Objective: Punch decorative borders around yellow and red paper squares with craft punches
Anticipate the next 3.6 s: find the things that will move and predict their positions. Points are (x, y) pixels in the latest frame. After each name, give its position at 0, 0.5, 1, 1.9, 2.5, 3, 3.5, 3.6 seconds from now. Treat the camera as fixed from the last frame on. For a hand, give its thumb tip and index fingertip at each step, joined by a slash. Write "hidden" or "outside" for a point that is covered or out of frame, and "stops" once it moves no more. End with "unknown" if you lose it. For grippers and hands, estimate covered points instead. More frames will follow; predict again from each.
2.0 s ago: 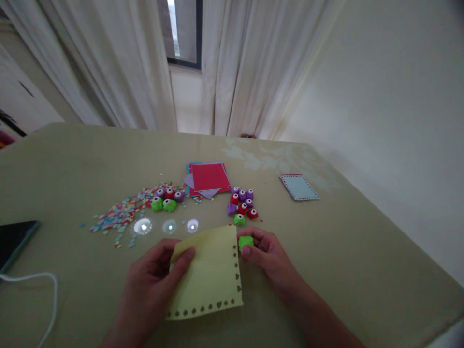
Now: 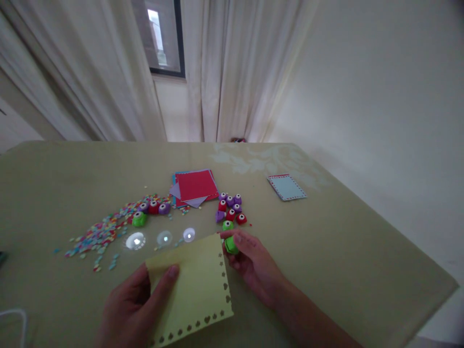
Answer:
yellow paper square: (193, 288) (193, 289) (194, 289) (198, 296) (200, 296) (190, 280) (196, 284) (194, 285)
green craft punch: (231, 246) (229, 246) (229, 244) (225, 253) (225, 253) (226, 237) hidden hidden
left hand: (178, 265)/(175, 269) (180, 266)/(176, 271) (181, 266)/(177, 271) (191, 272)/(187, 272) (190, 273)/(188, 276) (179, 264)/(174, 260) (178, 264)/(180, 262) (177, 266)/(181, 263)
right hand: (232, 236)/(222, 235) (226, 257)/(223, 237) (225, 257)/(225, 237) (220, 258)/(217, 249) (218, 257)/(216, 253) (222, 247)/(226, 228) unknown

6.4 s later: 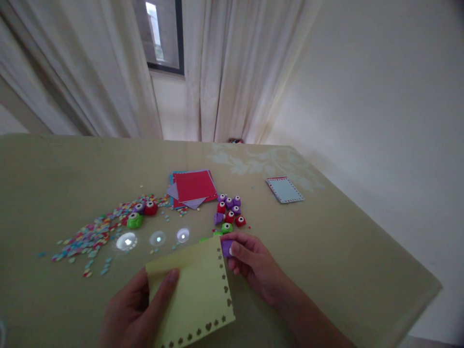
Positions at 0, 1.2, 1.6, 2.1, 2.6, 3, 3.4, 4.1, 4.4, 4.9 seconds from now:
yellow paper square: (193, 293) (193, 295) (194, 296) (198, 300) (200, 299) (202, 301) (204, 302) (199, 301) (203, 301) (203, 306)
purple craft punch: (227, 248) (230, 247) (229, 246) (230, 247) (227, 250) (228, 250) (229, 249) (245, 230) (246, 228) (251, 235)
left hand: (177, 273)/(174, 272) (181, 274)/(179, 273) (182, 274)/(178, 278) (186, 275)/(183, 284) (189, 277)/(185, 280) (191, 278)/(188, 282) (196, 277)/(190, 284) (192, 272)/(187, 275) (193, 278)/(188, 266) (198, 279)/(197, 288)
right hand: (230, 243)/(220, 242) (223, 259)/(223, 243) (223, 256)/(223, 244) (225, 250)/(221, 244) (223, 254)/(220, 247) (222, 253)/(220, 247) (222, 255)/(222, 248) (237, 236)/(235, 227) (243, 232)/(245, 221) (238, 246)/(236, 231)

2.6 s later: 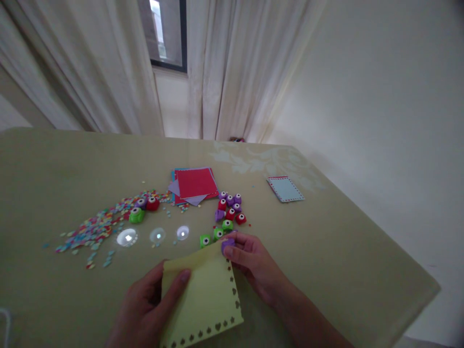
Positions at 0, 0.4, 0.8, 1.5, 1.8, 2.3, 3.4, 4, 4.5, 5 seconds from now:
yellow paper square: (200, 294) (202, 296) (204, 297) (199, 295) (203, 295) (203, 300) (130, 235) (169, 256) (174, 255) (179, 258)
purple craft punch: (228, 246) (229, 246) (230, 245) (245, 227) (247, 225) (251, 233) stops
red craft punch: (152, 203) (152, 203) (152, 203) (152, 203) (152, 203) (152, 203) hidden (226, 244) (229, 250) (227, 253)
left hand: (190, 272)/(186, 275) (192, 273)/(188, 276) (197, 271)/(191, 278) (193, 267)/(188, 270) (194, 272)/(188, 262) (198, 274)/(197, 283) (142, 239)/(135, 234) (179, 267)/(157, 247) (178, 264)/(164, 250) (179, 269)/(166, 262)
right hand: (224, 250)/(221, 244) (222, 249)/(220, 243) (222, 251)/(222, 245) (238, 233)/(235, 224) (243, 230)/(246, 219) (238, 243)/(237, 229) (148, 213)/(161, 216) (220, 252)/(218, 234) (226, 255)/(222, 240) (222, 265)/(220, 245)

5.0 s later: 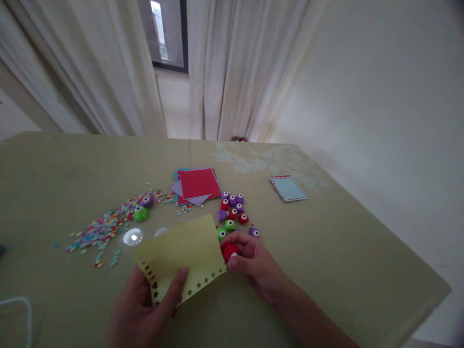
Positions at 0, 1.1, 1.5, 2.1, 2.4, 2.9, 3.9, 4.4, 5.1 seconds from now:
yellow paper square: (183, 257) (190, 260) (194, 264) (188, 255) (190, 255) (192, 256) (176, 243) (167, 251) (166, 250)
red craft punch: (230, 252) (231, 264) (227, 264) (226, 263) (225, 261) (226, 263) (232, 243) hidden hidden
green craft punch: (141, 214) (141, 214) (141, 214) (141, 214) (141, 214) (141, 214) (141, 214) (141, 214) (214, 251)
left hand: (183, 268)/(170, 261) (188, 268)/(180, 252) (193, 270)/(185, 253) (185, 265)/(180, 251) (187, 267)/(183, 253) (190, 266)/(184, 253) (175, 258)/(167, 244) (161, 260)/(153, 244) (166, 261)/(156, 251)
right hand: (225, 264)/(223, 245) (221, 286)/(221, 268) (221, 260)/(219, 262) (217, 272)/(220, 263) (216, 278)/(218, 260) (216, 279)/(216, 264) (235, 250)/(229, 235) unknown

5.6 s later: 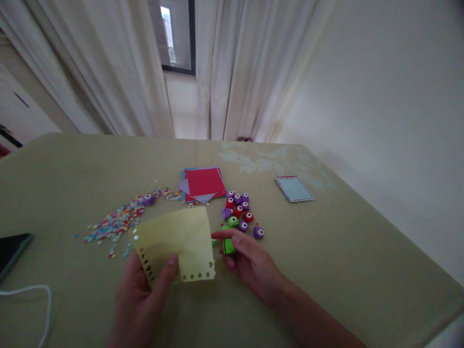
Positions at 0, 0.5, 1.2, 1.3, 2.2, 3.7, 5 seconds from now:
yellow paper square: (176, 245) (185, 248) (193, 249) (194, 249) (195, 251) (185, 240) (180, 240)
green craft punch: (228, 246) (226, 246) (224, 255) (224, 253) (223, 257) hidden (220, 247)
left hand: (179, 253)/(167, 242) (185, 256)/(174, 243) (191, 260)/(182, 247) (191, 259)/(184, 244) (191, 257)/(184, 241) (181, 248)/(173, 235) (177, 249)/(167, 232)
right hand: (231, 237)/(217, 238) (221, 258)/(219, 241) (214, 270)/(214, 255) (215, 266)/(214, 255) (216, 264)/(211, 256) (218, 257)/(215, 251) (220, 256)/(228, 257)

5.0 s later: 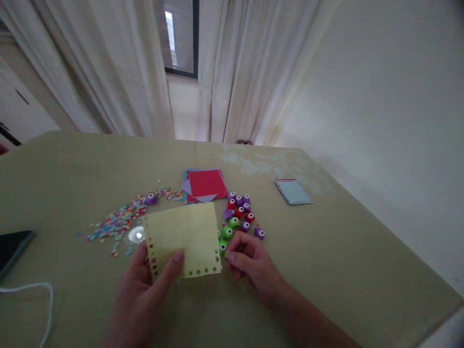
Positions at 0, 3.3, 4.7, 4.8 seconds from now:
yellow paper square: (183, 240) (176, 247) (184, 248) (182, 250)
purple craft punch: (151, 199) (226, 256) stops
left hand: (181, 248)/(171, 232) (197, 269)/(198, 288) (204, 270)/(201, 293) (206, 272)/(203, 293)
right hand: (224, 256)/(231, 257) (217, 277)/(222, 246) (221, 276)/(220, 251) (219, 278)/(220, 252)

